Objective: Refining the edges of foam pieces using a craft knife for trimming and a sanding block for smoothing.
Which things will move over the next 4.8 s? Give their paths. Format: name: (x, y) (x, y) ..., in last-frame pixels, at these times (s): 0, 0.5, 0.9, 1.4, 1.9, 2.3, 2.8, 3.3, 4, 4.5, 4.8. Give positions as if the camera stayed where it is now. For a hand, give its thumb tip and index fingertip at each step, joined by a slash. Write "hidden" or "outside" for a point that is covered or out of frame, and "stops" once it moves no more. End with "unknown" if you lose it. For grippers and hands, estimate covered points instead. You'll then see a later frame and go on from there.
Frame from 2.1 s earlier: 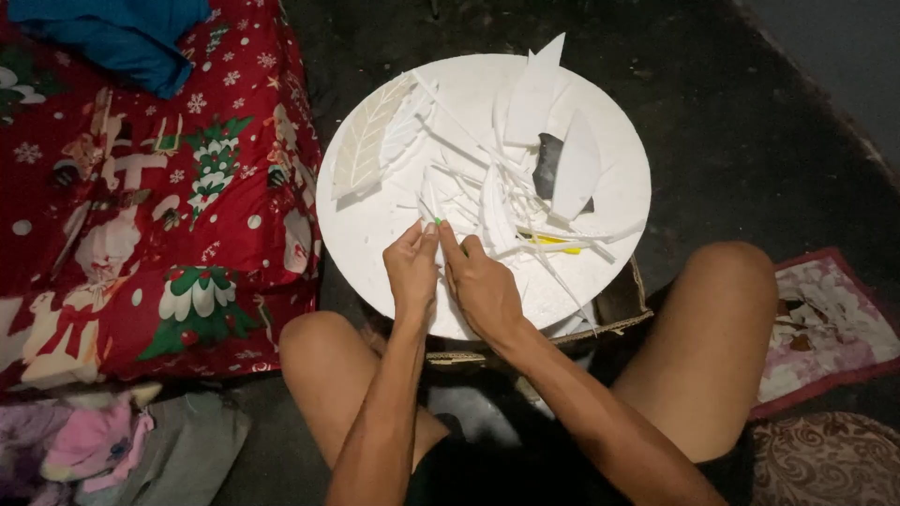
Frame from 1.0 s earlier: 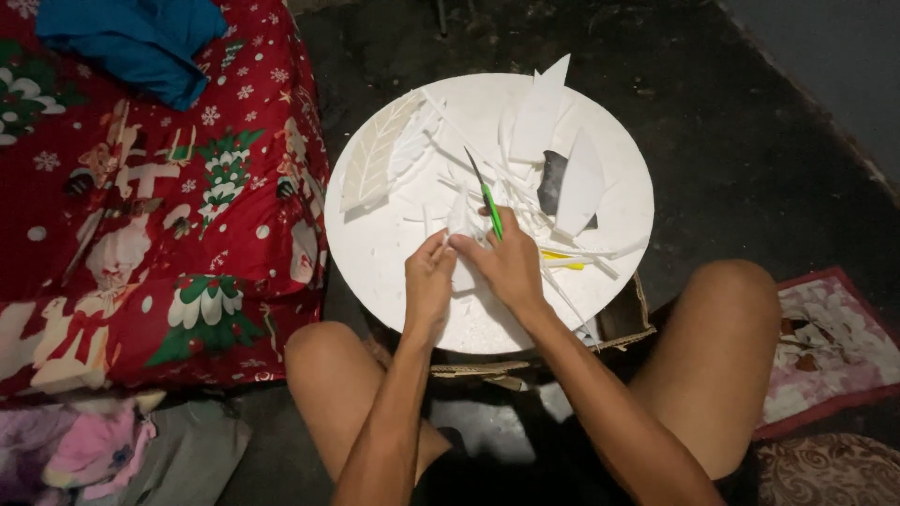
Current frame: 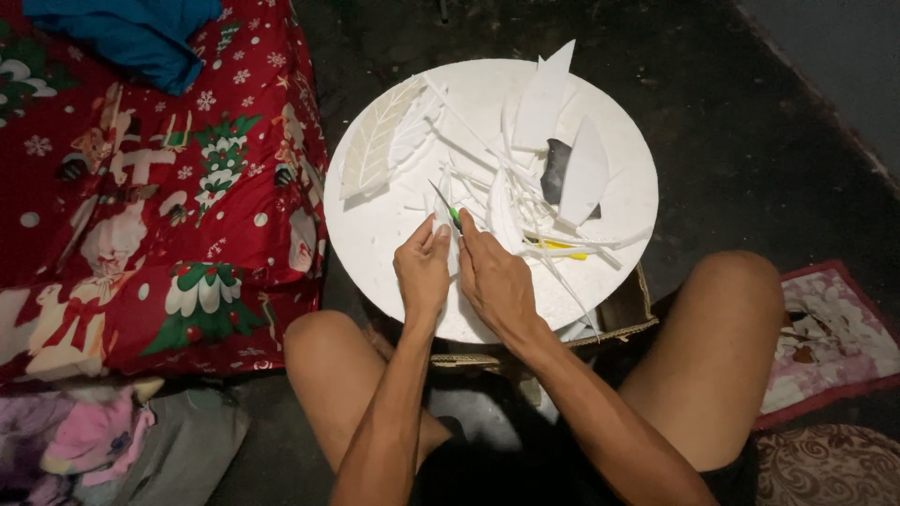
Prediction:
green craft knife: (454, 215) (452, 218) (454, 232) (485, 189) (509, 186) (476, 230) (475, 230) (472, 228) (486, 260) (502, 259) (477, 240)
white leaf-shaped foam piece: (444, 229) (444, 223) (443, 221) (455, 225) (482, 230) (464, 223) (465, 226) (463, 225) (470, 226) (464, 227) (463, 226)
left hand: (443, 232)/(434, 214) (443, 231)/(432, 213) (442, 230)/(430, 213) (444, 226)/(436, 212) (478, 247)/(468, 224) (455, 238)/(448, 226) (455, 237)/(452, 223) (456, 238)/(452, 227) stops
right hand: (462, 244)/(457, 209) (462, 247)/(455, 214) (463, 273)/(457, 229) (488, 223)/(492, 191) (501, 198)/(504, 195) (486, 250)/(481, 224) (486, 249)/(480, 228) (480, 248)/(475, 225) (493, 284)/(486, 256) (513, 294)/(508, 258) (486, 273)/(479, 237)

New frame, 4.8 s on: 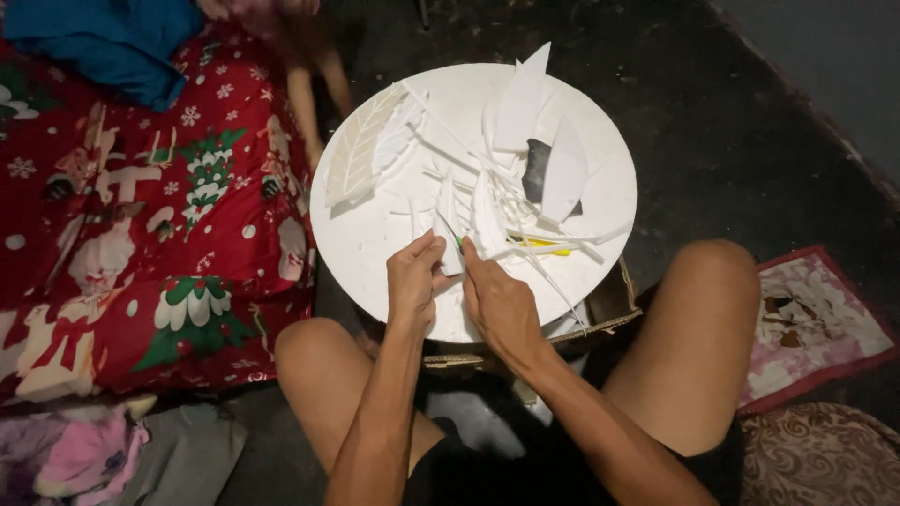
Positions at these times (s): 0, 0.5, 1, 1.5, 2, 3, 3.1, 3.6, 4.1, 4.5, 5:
green craft knife: (460, 242) (449, 239) (452, 254) (492, 248) (498, 231) (512, 237) (485, 237) (470, 229) (464, 231) (468, 215) (485, 224)
white leaf-shaped foam piece: (447, 229) (443, 226) (444, 229) (444, 227) (464, 227) (473, 223) (466, 219) (458, 218) (451, 212) stops
left hand: (437, 242)/(432, 235) (438, 241)/(430, 235) (433, 240)/(427, 236) (428, 237)/(419, 223) (467, 237)/(447, 219) (458, 244)/(451, 226) (455, 241)/(448, 224) (453, 237)/(441, 221) (442, 237)/(433, 217) (445, 238)/(437, 220) (445, 243)/(435, 225)
right hand: (470, 274)/(461, 239) (461, 269)/(449, 236) (467, 291)/(457, 253) (499, 273)/(495, 246) (479, 260)/(499, 241) (515, 259)/(514, 248) (494, 263)/(491, 230) (478, 259)/(469, 225) (478, 264)/(467, 235) (484, 241)/(472, 221) (497, 248)/(493, 234)

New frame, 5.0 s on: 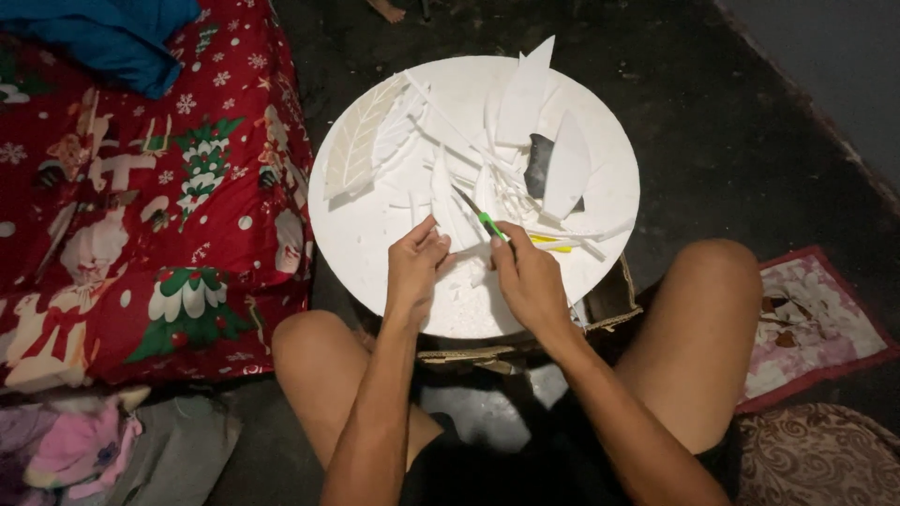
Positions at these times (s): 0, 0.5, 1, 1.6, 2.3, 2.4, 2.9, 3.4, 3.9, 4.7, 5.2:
green craft knife: (485, 219) (503, 220) (476, 225) (452, 231) (470, 265) (471, 250) (448, 239) (440, 233) (469, 256) (451, 227) (462, 249)
white leaf-shaped foam piece: (449, 208) (454, 200) (451, 200) (447, 198) (441, 202) (440, 200) (440, 199) (439, 198) (434, 200) (438, 194) (429, 193)
left hand: (444, 238)/(434, 220) (445, 234)/(436, 219) (441, 230)/(435, 221) (436, 227)/(429, 221) (429, 226)/(422, 222) (431, 225)/(422, 222) (433, 226)/(426, 225) (430, 227)/(424, 226) (423, 228)/(418, 226) (430, 226)/(424, 221) (422, 224)/(415, 219)
right hand: (497, 243)/(493, 229) (512, 244)/(506, 233) (482, 249)/(479, 232) (463, 255)/(462, 238) (487, 287)/(481, 268) (486, 276)/(480, 250) (462, 262)/(453, 238) (453, 258)/(448, 233) (481, 286)/(475, 250) (466, 248)/(459, 228) (481, 267)/(468, 245)

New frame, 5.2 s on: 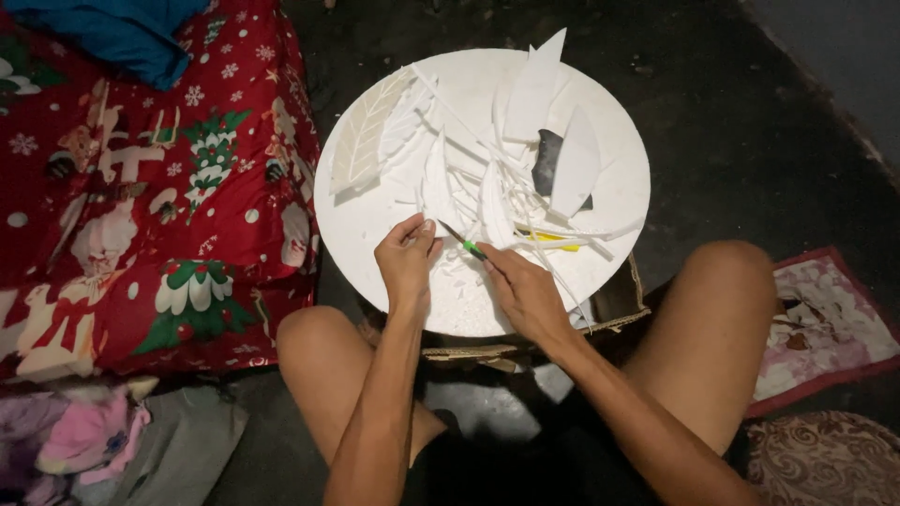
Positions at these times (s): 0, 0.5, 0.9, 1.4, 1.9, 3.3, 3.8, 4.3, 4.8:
green craft knife: (470, 247) (481, 232) (484, 206) (505, 208) (470, 235) (467, 238) (457, 234) (469, 251) (483, 227)
white leaf-shaped foam piece: (437, 190) (440, 191) (446, 196) (431, 202) (423, 205) (412, 209) (410, 209) (408, 213) (427, 209)
left hand: (430, 222)/(423, 217) (433, 223)/(425, 216) (442, 224)/(433, 214) (427, 219)/(423, 210) (427, 222)/(415, 212) (422, 223)/(404, 218) (423, 223)/(405, 218) (420, 224)/(402, 222) (437, 222)/(424, 217)
right hand: (489, 266)/(476, 243) (500, 250)/(489, 235) (479, 222)/(490, 209) (502, 230)/(509, 219) (478, 259)/(477, 234) (478, 274)/(470, 233) (472, 269)/(463, 232) (481, 293)/(472, 250) (493, 255)/(489, 225)

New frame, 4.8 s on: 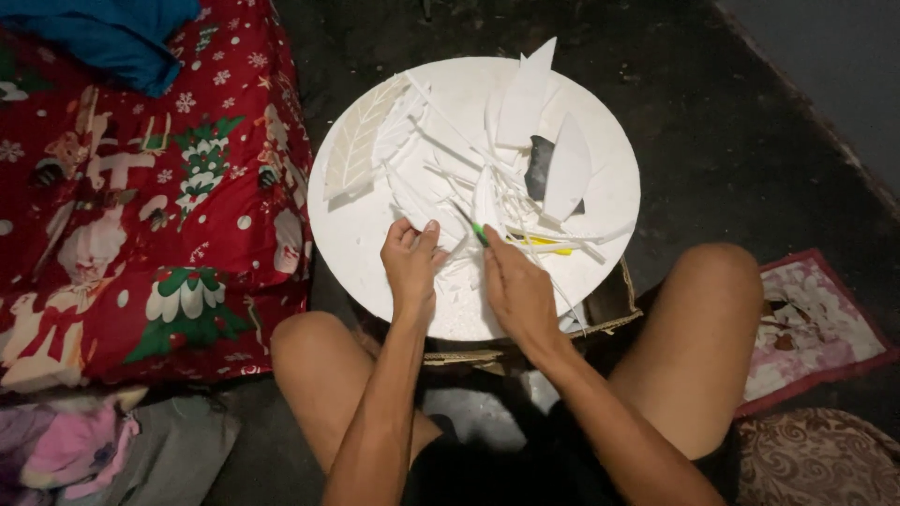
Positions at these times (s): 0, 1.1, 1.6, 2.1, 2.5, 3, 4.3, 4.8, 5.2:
green craft knife: (478, 229) (461, 259) (455, 235) (442, 238) (467, 253) (481, 204) (452, 222) (452, 249) (455, 234)
white leaf-shaped foam piece: (422, 212) (409, 215) (408, 214) (403, 214) (407, 216) (427, 216) (426, 211) (417, 215) (415, 213)
right hand: (488, 256)/(484, 228) (478, 287)/(465, 256) (463, 271)/(456, 231) (455, 276)/(447, 235) (475, 292)/(468, 249) (447, 242)/(476, 221) (463, 245)/(456, 220) (465, 276)/(455, 246) (464, 270)/(456, 231)

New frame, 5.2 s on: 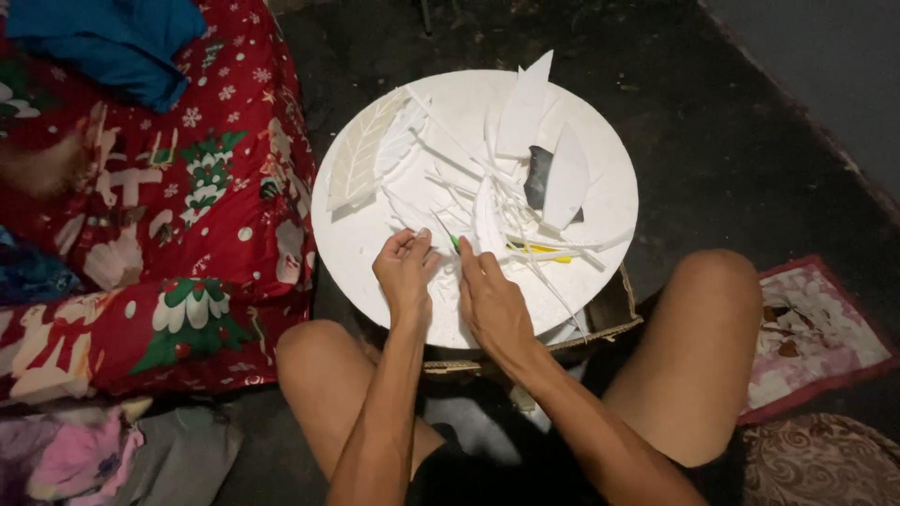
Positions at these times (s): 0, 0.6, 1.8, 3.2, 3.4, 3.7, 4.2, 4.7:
green craft knife: (456, 242) (438, 236) (464, 219) (451, 245) (459, 248) (445, 230) (438, 231) (438, 235)
white leaf-shaped foam piece: (416, 222) (413, 222) (443, 223) (428, 224) (424, 225) (421, 218) stops
left hand: (426, 230)/(417, 230) (426, 230)/(418, 232) (451, 244)/(440, 233) (437, 244)/(421, 224) (432, 239)/(413, 222) (433, 240)/(411, 220) stops
right hand: (465, 277)/(457, 239) (451, 273)/(441, 233) (458, 238)/(465, 241) (464, 275)/(454, 241) (469, 277)/(461, 242) (455, 267)/(449, 225) (451, 267)/(443, 228) (450, 272)/(445, 234)

